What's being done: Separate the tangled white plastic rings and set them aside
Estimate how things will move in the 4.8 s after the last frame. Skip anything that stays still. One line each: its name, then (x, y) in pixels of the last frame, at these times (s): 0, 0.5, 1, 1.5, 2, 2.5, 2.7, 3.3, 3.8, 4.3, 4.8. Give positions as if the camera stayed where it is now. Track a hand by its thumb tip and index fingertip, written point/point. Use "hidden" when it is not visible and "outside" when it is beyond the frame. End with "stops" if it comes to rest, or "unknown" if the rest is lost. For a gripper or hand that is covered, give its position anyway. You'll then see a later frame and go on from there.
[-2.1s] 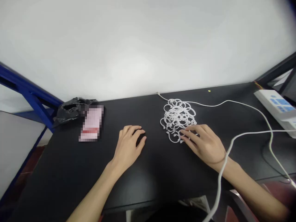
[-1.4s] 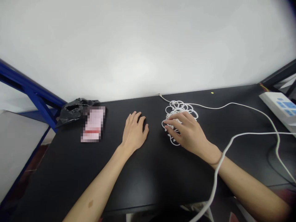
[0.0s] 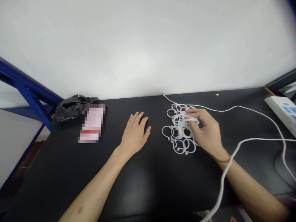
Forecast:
right hand: (187, 117)/(188, 120) (192, 117)/(189, 110) (186, 117)/(185, 112) (178, 123)/(179, 110) (187, 120)/(186, 107) (180, 122)/(180, 113) (179, 122)/(179, 118) (181, 122)/(182, 121) (182, 121)/(181, 119) (186, 120)/(181, 117) (182, 121)/(180, 119)

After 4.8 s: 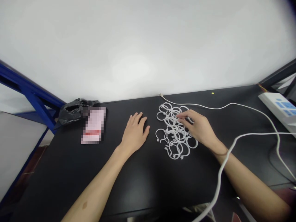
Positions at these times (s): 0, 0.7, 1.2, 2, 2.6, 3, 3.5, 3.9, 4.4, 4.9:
white plastic ring: hidden (164, 128) (165, 133) (162, 135) stops
white plastic ring: hidden (165, 129) (166, 134) (162, 136) stops
left hand: (148, 126)/(146, 118) (164, 136)/(166, 125) (165, 141)/(162, 127) (166, 142)/(163, 127) (166, 142)/(163, 129) (167, 140)/(163, 130) (170, 146)/(164, 128) (170, 146)/(167, 128) (170, 145)/(166, 130) (171, 147)/(166, 133)
right hand: (179, 119)/(177, 117) (172, 140)/(167, 140) (172, 139)/(171, 132) (171, 138)/(169, 132) (171, 138)/(167, 133) (171, 139)/(165, 131) (171, 138)/(167, 131) (172, 136)/(170, 134) (170, 135)/(172, 137) (170, 135)/(172, 138)

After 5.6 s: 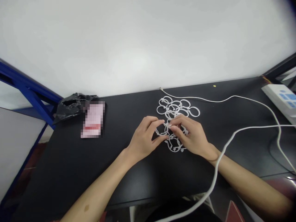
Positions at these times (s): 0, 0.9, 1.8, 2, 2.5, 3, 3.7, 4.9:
white plastic ring: (162, 128) (160, 130) (163, 128) (162, 128) (161, 128) (162, 128) (162, 128) (123, 110)
white plastic ring: (162, 129) (161, 131) (163, 129) (163, 129) (160, 130) (160, 129) (161, 129) (155, 127)
left hand: (168, 136)/(165, 123) (160, 124)/(159, 127) (169, 136)/(163, 119) (165, 133)/(163, 118) (156, 125)/(164, 118) (166, 133)/(163, 119) (166, 133)/(163, 120) (162, 132)/(158, 130)
right hand: (171, 127)/(172, 129) (169, 130)/(167, 129) (171, 124)/(171, 121) (172, 125)/(170, 118) (169, 131)/(169, 127) (169, 127)/(167, 123) (171, 128)/(169, 124) (169, 132)/(164, 127)

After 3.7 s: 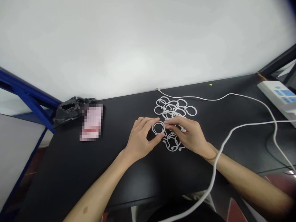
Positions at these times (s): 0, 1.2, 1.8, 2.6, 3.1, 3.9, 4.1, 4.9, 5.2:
white plastic ring: (159, 128) (120, 112) stops
white plastic ring: (158, 129) (153, 128) (158, 130) (159, 132) (159, 133) (156, 131) (157, 131) (164, 130) (164, 129)
left hand: (163, 132)/(160, 120) (159, 132)/(156, 130) (163, 136)/(161, 121) (168, 138)/(163, 125) (168, 137)/(164, 130) (157, 129)/(156, 125) (162, 134)/(156, 128) (158, 131)/(160, 136) (159, 129)/(158, 134)
right hand: (167, 127)/(165, 124) (166, 132)/(161, 127) (169, 128)/(164, 124) (167, 129)/(168, 130) (166, 127)/(169, 133) (164, 128)/(161, 125) (165, 127)/(162, 125) (168, 125)/(161, 120) (169, 127)/(163, 121)

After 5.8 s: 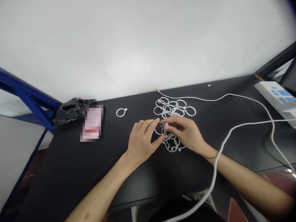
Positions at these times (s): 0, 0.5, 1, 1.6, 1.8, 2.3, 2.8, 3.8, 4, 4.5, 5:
white plastic ring: (160, 128) (159, 129) (147, 120) (124, 116) (121, 114) stops
white plastic ring: (158, 111) (158, 111) (158, 111) (158, 111) (158, 111) (157, 113) (150, 126) (155, 130) (156, 132) (155, 129) (154, 132)
left hand: (163, 134)/(160, 120) (162, 133)/(160, 121) (149, 123)/(147, 112) (127, 119)/(123, 110) (124, 117)/(122, 110) (138, 120)/(140, 113) (146, 123)/(146, 120) (155, 132)/(151, 131) (157, 134)/(154, 134) (155, 131)/(152, 125) (153, 129)/(155, 128)
right hand: (164, 127)/(162, 122) (167, 127)/(163, 126) (168, 124)/(166, 115) (169, 122)/(167, 118) (167, 121)/(166, 117) (157, 116)/(159, 115) (158, 132)/(154, 127) (161, 128)/(165, 131) (162, 127)/(166, 131) (160, 126)/(163, 125) (158, 130)/(153, 125)

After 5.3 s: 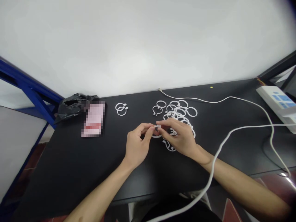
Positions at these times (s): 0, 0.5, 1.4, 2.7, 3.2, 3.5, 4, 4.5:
white plastic ring: (156, 131) (158, 133) (154, 131) (125, 115) stops
linked pair of white plastic rings: (159, 108) (159, 108) (159, 108) (155, 110) (152, 122) (155, 125) (154, 125) (153, 131)
left hand: (154, 127)/(156, 128) (154, 128)/(157, 127) (159, 135)/(156, 122) (137, 119)/(133, 108) (149, 126)/(152, 124) (155, 133)/(155, 128) (146, 126)/(154, 118) (152, 125)/(157, 122)
right hand: (160, 129)/(156, 124) (161, 129)/(157, 121) (161, 129)/(158, 127) (153, 117)/(155, 117) (162, 127)/(157, 126) (163, 127)/(159, 124) (162, 128)/(158, 126) (161, 130)/(157, 129)

